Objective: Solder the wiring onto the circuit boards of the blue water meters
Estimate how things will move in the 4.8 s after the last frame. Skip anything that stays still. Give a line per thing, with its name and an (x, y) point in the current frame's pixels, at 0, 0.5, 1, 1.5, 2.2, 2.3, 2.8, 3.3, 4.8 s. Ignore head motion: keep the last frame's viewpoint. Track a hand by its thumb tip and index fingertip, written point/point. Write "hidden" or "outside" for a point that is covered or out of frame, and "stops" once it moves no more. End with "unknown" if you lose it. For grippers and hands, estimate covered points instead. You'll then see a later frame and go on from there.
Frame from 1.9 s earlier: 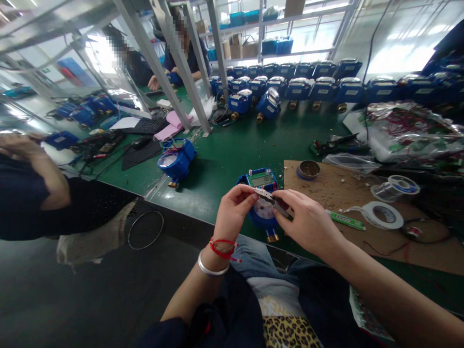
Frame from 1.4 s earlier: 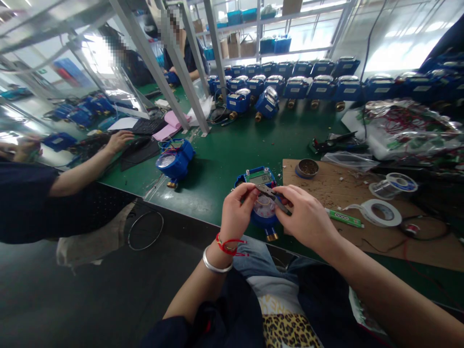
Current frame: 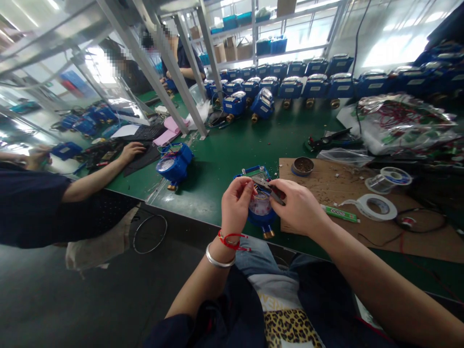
left hand: (254, 184)/(254, 184) (253, 183)/(255, 185) (253, 183)/(256, 184) (253, 183)/(256, 184) (254, 183)/(256, 185) (253, 183)/(256, 185) (253, 183)/(256, 185) (241, 183)/(245, 186) (259, 188)/(263, 188)
right hand: (274, 198)/(268, 188) (270, 198)/(264, 191) (270, 198)/(264, 192) (270, 198)/(264, 191) (271, 198)/(265, 192) (271, 199)/(264, 192) (271, 199)/(263, 192) (306, 173)/(298, 161) (283, 203)/(279, 198)

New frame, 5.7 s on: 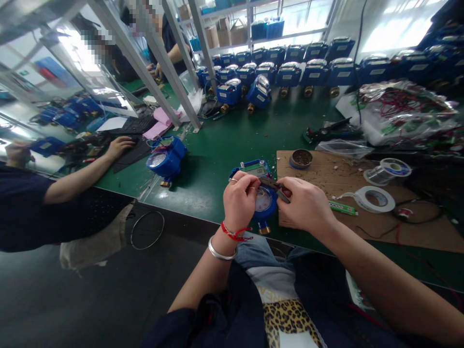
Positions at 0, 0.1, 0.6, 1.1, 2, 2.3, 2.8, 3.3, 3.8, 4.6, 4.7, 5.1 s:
left hand: (257, 181)/(261, 185) (258, 181)/(261, 185) (258, 181)/(261, 186) (253, 186)/(256, 186) (249, 186)/(247, 182) (250, 183)/(244, 182) (250, 185)/(249, 186) (248, 185)/(248, 186) stops
right hand: (283, 196)/(276, 188) (281, 197)/(275, 187) (328, 170)/(328, 164) (287, 193)/(288, 183) (338, 174)/(330, 173) (362, 147)/(352, 146) (332, 149)/(338, 146) (346, 136)/(349, 139) (264, 166)/(265, 164) (254, 174)/(253, 172) (252, 176)/(253, 173) (253, 175)/(250, 164)

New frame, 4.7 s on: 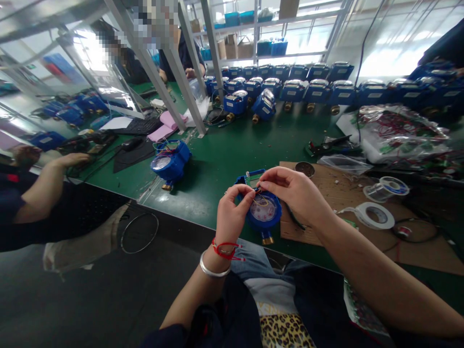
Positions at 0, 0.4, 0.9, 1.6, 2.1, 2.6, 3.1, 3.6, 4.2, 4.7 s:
right hand: (260, 186)/(260, 183) (261, 185)/(258, 174) (257, 193)/(253, 177) (260, 190)/(260, 191) (266, 187)/(267, 191) (298, 178)/(319, 160) (297, 173)/(314, 156) (283, 190)/(276, 166) (294, 176)/(313, 140) (300, 179)/(302, 168)

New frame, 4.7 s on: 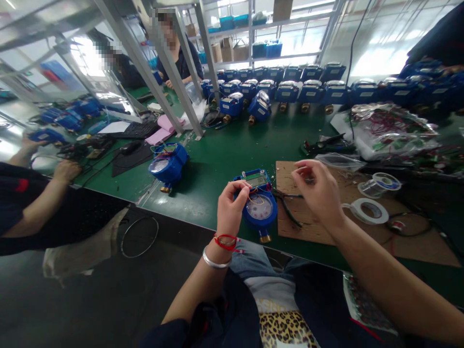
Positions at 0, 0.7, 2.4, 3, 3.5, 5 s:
right hand: (295, 177)/(296, 167) (258, 194)/(252, 194) (445, 179)/(458, 186) outside (402, 199)/(413, 196) (354, 209)/(367, 201)

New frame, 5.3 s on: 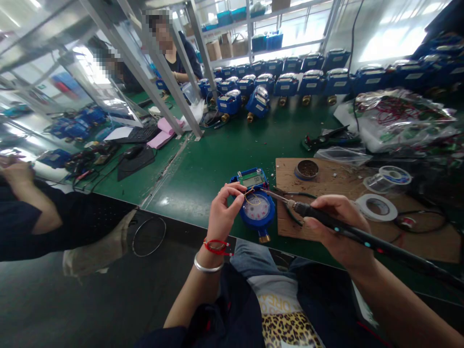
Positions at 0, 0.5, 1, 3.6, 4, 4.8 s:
left hand: (243, 196)/(243, 199) (243, 196)/(242, 199) (243, 196)/(242, 200) (246, 194)/(246, 193) (254, 191)/(254, 191) (257, 196)/(254, 182)
right hand: (304, 217)/(313, 210) (287, 215)/(294, 207) (286, 215)/(293, 208) (382, 215)/(381, 212) (354, 212)/(350, 210) (352, 212)/(347, 211)

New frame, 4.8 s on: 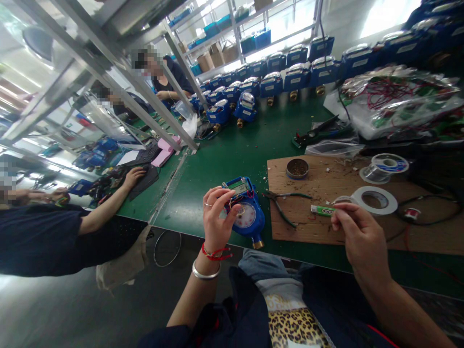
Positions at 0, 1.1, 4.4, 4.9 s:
left hand: (239, 206)/(235, 193) (173, 190)/(174, 188) unknown
right hand: (339, 211)/(335, 210) (329, 214)/(328, 212) outside unknown

